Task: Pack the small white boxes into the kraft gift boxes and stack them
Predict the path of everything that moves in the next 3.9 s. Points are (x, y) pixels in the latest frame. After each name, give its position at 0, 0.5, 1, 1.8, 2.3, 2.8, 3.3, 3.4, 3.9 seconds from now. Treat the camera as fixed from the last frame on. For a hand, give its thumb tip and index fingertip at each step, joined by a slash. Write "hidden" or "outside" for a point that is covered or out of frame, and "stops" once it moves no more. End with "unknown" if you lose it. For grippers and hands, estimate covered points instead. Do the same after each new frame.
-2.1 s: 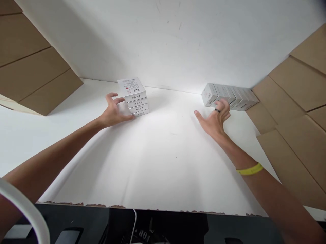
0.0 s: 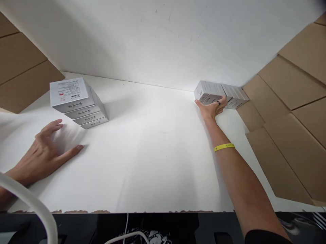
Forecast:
bunch of small white boxes: (210, 93) (207, 93) (207, 93) (200, 115) (194, 117) (160, 111) (126, 101) (123, 99) (118, 93)
left hand: (81, 147)/(63, 122) (81, 148)/(65, 131) (80, 147)/(64, 127) (84, 147)/(65, 122) (81, 147)/(65, 130) (82, 147)/(67, 132) stops
right hand: (196, 102)/(220, 95) (195, 100)/(220, 94) (194, 101)/(215, 93) (193, 120)/(201, 100) (189, 120)/(197, 102) (157, 107)/(167, 94) (123, 104)/(139, 80) (124, 105)/(134, 78) (125, 111)/(102, 93)

